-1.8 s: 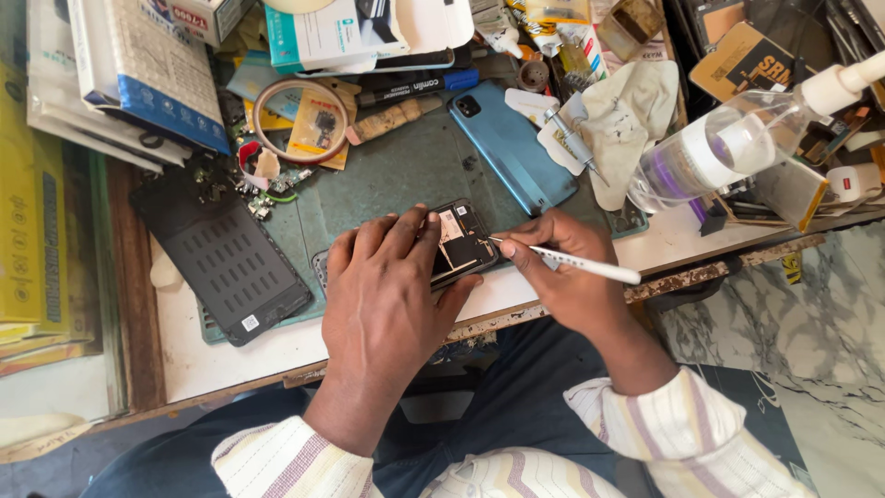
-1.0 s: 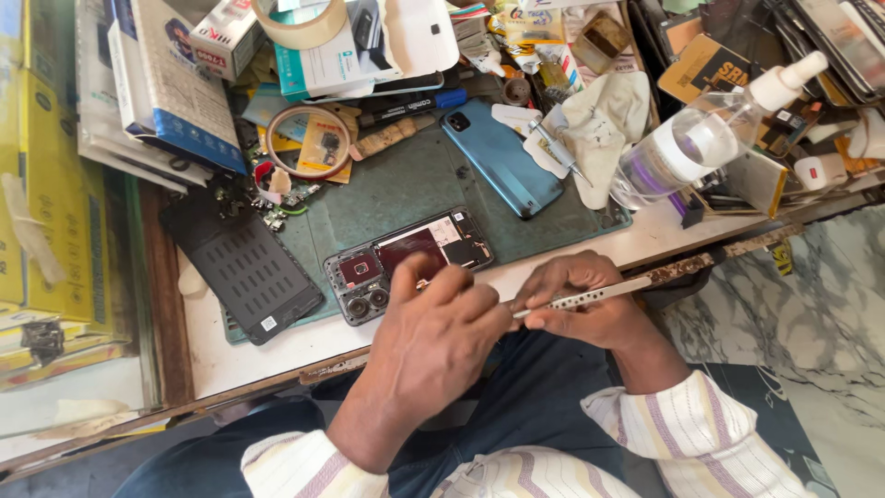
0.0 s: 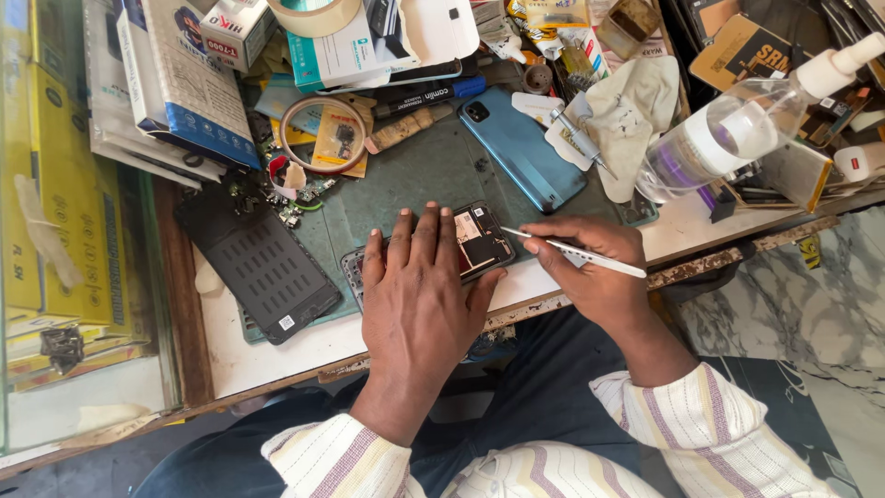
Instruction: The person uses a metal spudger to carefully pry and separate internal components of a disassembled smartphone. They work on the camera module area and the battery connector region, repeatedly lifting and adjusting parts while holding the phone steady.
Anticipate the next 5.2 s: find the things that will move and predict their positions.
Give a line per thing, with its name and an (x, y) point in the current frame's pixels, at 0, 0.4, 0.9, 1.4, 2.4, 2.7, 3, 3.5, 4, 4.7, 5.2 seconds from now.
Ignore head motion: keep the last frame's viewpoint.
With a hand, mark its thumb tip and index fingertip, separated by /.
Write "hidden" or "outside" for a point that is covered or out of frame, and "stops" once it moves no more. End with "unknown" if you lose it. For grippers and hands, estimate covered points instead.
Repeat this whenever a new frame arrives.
metal tweezers: (575, 253) (578, 263) (570, 277) (570, 274) (553, 265) (571, 261) (572, 260) (558, 266) (574, 250) (556, 259) (573, 237)
right hand: (528, 244)/(528, 223) (530, 251)/(529, 234) (524, 256)/(534, 248) (527, 254)/(530, 241) (512, 241)/(523, 236) (520, 248)/(525, 240) (520, 245)/(525, 240) (511, 242)/(524, 239) (521, 237)/(520, 226) (506, 235)/(520, 231) (518, 231)/(519, 224)

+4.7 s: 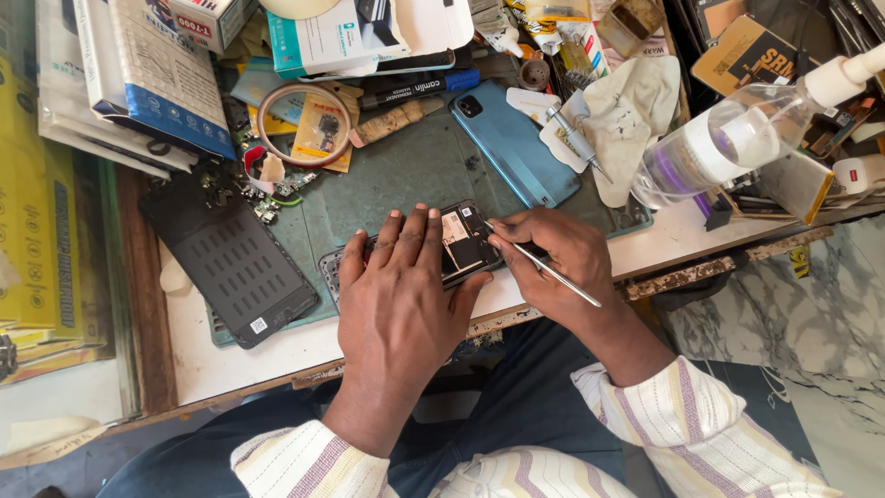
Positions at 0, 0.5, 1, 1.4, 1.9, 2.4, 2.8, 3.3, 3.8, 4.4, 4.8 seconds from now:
metal tweezers: (545, 266) (564, 242) (549, 254) (560, 252) (564, 246) (551, 249) (558, 244) (515, 237) (615, 306) (555, 250) (560, 248)
right hand: (494, 238)/(508, 235) (506, 235)/(508, 227) (494, 232)/(502, 228) (500, 237)/(506, 234) (502, 232)/(506, 228) (496, 230)/(503, 224) (500, 219)/(499, 207) (490, 203)/(502, 196) (543, 314)/(540, 306) (519, 238)/(507, 205) (509, 245)/(509, 227)

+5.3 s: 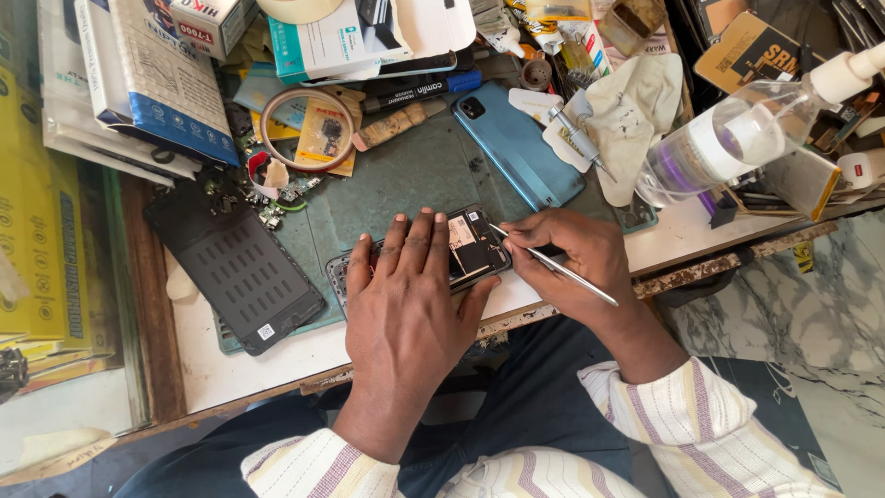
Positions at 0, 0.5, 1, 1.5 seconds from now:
metal tweezers: (556, 266) (561, 241) (566, 214) (572, 209)
right hand: (508, 245)/(519, 240) (512, 232)/(517, 231) (507, 222)/(524, 222) (513, 218)/(525, 218)

